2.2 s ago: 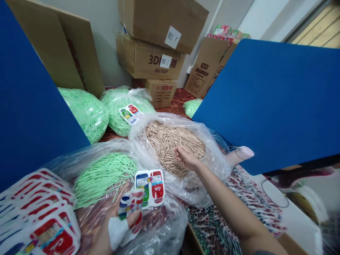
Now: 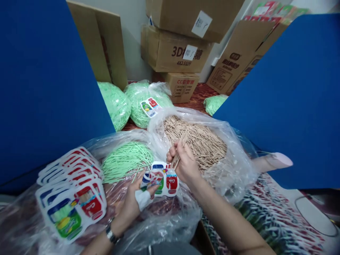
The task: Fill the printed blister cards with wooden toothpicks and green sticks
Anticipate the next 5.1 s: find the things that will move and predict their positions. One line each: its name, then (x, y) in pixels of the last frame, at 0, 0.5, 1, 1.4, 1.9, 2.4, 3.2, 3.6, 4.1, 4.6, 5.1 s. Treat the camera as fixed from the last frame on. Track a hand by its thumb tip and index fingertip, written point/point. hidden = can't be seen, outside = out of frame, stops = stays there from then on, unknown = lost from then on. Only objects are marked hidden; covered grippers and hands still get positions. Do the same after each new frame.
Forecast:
printed candy pouch card: (152, 181) (147, 179) (144, 179) (137, 196) (125, 206) (130, 206) (132, 196) (132, 196) (124, 184) (114, 189) (113, 188)
bunch of wooden toothpicks: (177, 154) (166, 159) (148, 175) hidden hidden hidden hidden hidden hidden hidden hidden
bunch of green sticks: hidden hidden hidden hidden hidden (121, 164) (127, 169) (125, 171) (128, 148) (115, 175) hidden
left hand: (156, 187)/(156, 176) (152, 187)/(153, 183) (145, 185)/(146, 181) (135, 193)/(132, 194) (127, 210)/(118, 220) (126, 215)/(112, 225) (126, 209)/(114, 217) (125, 208)/(115, 217) (120, 193)/(112, 202) (112, 195)/(111, 199) (110, 194)/(109, 197)
right hand: (179, 143)/(175, 146) (161, 162)/(157, 163) (150, 179)/(148, 158) (143, 184)/(139, 184) (123, 191)/(120, 194) (119, 171)/(120, 171) (121, 163)/(124, 167) (118, 165)/(119, 166) (123, 151)/(119, 153) (114, 178)/(108, 177) (113, 180)/(105, 163)

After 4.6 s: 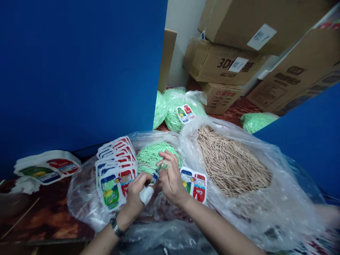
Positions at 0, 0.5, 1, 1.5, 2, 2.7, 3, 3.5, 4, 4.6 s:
printed candy pouch card: (155, 178) (155, 177) (144, 171) (145, 176) (149, 189) (153, 182) (148, 185) (149, 185) (149, 191) (147, 206)
left hand: (153, 182)/(152, 186) (152, 181)/(151, 183) (140, 181)/(137, 182) (144, 185)/(143, 184) (146, 195)/(147, 190) (147, 189)/(149, 187) (147, 187)/(142, 185) (143, 189)/(141, 179) (148, 198)/(144, 196) (140, 218)/(139, 204)
right hand: (163, 168)/(157, 166) (163, 170)/(158, 153) (161, 177)/(161, 178) (167, 156)/(166, 149) (172, 155)/(177, 141) (164, 176)/(158, 167) (158, 181)/(153, 179) (161, 181)/(155, 179) (162, 190)/(157, 190) (156, 211)/(150, 204)

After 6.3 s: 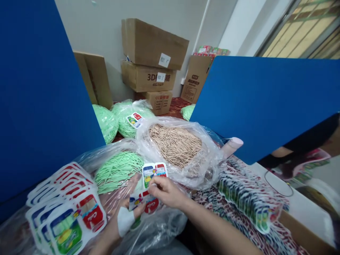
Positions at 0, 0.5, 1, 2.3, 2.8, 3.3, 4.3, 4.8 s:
printed candy pouch card: (144, 202) (146, 199) (144, 195) (138, 193) (138, 195) (138, 188) (134, 180) (139, 209)
bunch of wooden toothpicks: hidden hidden hidden (158, 135) (157, 135) (158, 139) (135, 166) hidden
left hand: (147, 204)/(146, 202) (149, 203)/(146, 195) (145, 189)/(143, 182) (142, 186)/(138, 186) (141, 186)/(139, 185) (142, 178)/(141, 177) (131, 178)/(132, 175) (132, 194)/(136, 197)
right hand: (148, 190)/(151, 193) (152, 188)/(151, 191) (147, 175)/(146, 179) (156, 138)/(158, 138) (154, 140)/(156, 137) (156, 137)/(155, 142) (136, 155)/(135, 142) (132, 164)/(131, 165)

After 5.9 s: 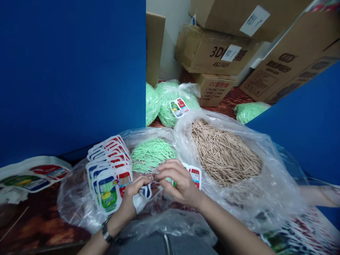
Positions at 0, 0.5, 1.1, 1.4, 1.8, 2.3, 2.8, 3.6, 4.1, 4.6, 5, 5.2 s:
printed candy pouch card: (149, 188) (154, 192) (156, 197) (155, 192) (156, 192) (156, 191) (158, 188) (154, 174) (153, 171) (153, 171) (151, 174) (151, 173)
bunch of green sticks: hidden hidden hidden hidden (154, 154) (154, 155) (158, 156) (174, 141) (165, 156) (166, 157) (156, 164) (154, 168)
left hand: (152, 190)/(153, 187) (158, 194)/(158, 199) (154, 207)/(141, 212) (152, 204)/(143, 211) (153, 204)/(148, 211) (154, 202)/(147, 210) (156, 199)/(150, 206) (154, 181)/(148, 188) (152, 179)/(148, 186) (152, 180)/(151, 185) (152, 181)/(154, 177) (152, 181)/(153, 176)
right hand: (160, 182)/(156, 177) (154, 202)/(158, 188) (141, 173)/(143, 167) (151, 162)/(153, 159) (151, 161)/(151, 161) (153, 160)/(152, 160) (154, 148)/(154, 150) (168, 146)/(164, 147) (161, 161)/(154, 158) (163, 158)/(155, 160) (156, 168)/(149, 162) (158, 165)/(156, 147)

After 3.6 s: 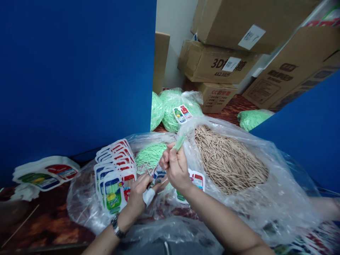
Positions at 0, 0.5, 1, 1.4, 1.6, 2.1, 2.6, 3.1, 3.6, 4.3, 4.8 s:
printed candy pouch card: (158, 176) (157, 173) (156, 174) (155, 176) (154, 175) (144, 162) (148, 164) (156, 171) (155, 173) (156, 175) (153, 172)
bunch of green sticks: (178, 145) (170, 158) (170, 160) (161, 166) (159, 169) hidden hidden hidden hidden hidden hidden
left hand: (158, 183)/(152, 190) (157, 181)/(153, 188) (156, 182)/(155, 187) (157, 183)/(158, 179) (156, 183)/(158, 178) (142, 171)/(141, 173) (147, 174)/(143, 177) (154, 178)/(148, 182) (152, 179)/(148, 181) (155, 176)/(152, 170) (148, 175)/(149, 179)
right hand: (173, 149)/(169, 150) (165, 163)/(159, 160) (168, 161)/(160, 162) (161, 170)/(154, 164) (162, 167)/(161, 150) (164, 156)/(160, 152) (157, 175)/(156, 178) (170, 158)/(182, 136) (167, 162)/(163, 148) (165, 165)/(163, 165) (161, 168)/(160, 170)

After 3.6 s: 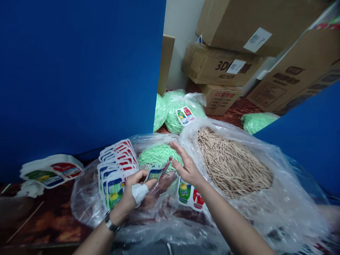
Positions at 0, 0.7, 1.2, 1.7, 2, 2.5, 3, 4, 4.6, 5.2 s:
printed candy pouch card: (159, 174) (159, 176) (157, 174) (152, 188) (137, 207) (133, 192) (146, 186) stops
printed candy pouch card: (192, 193) (192, 193) (192, 193) (192, 193) (192, 193) (195, 188) (209, 190) (188, 183) (191, 186) (195, 190)
left hand: (155, 180)/(151, 182) (158, 178)/(155, 171) (151, 176)/(152, 180) (154, 193)/(150, 178) (144, 205)/(145, 204) (125, 186)/(118, 176) (193, 198)/(183, 166) (183, 191)/(178, 190) unknown
right hand: (170, 164)/(167, 149) (168, 166)/(166, 167) (165, 169)/(163, 171) (164, 180)/(162, 182) (182, 186)/(178, 177) (199, 176)/(202, 178) (203, 178)/(203, 184) (219, 170)/(218, 169) (216, 168)/(215, 168) (218, 168)/(215, 167)

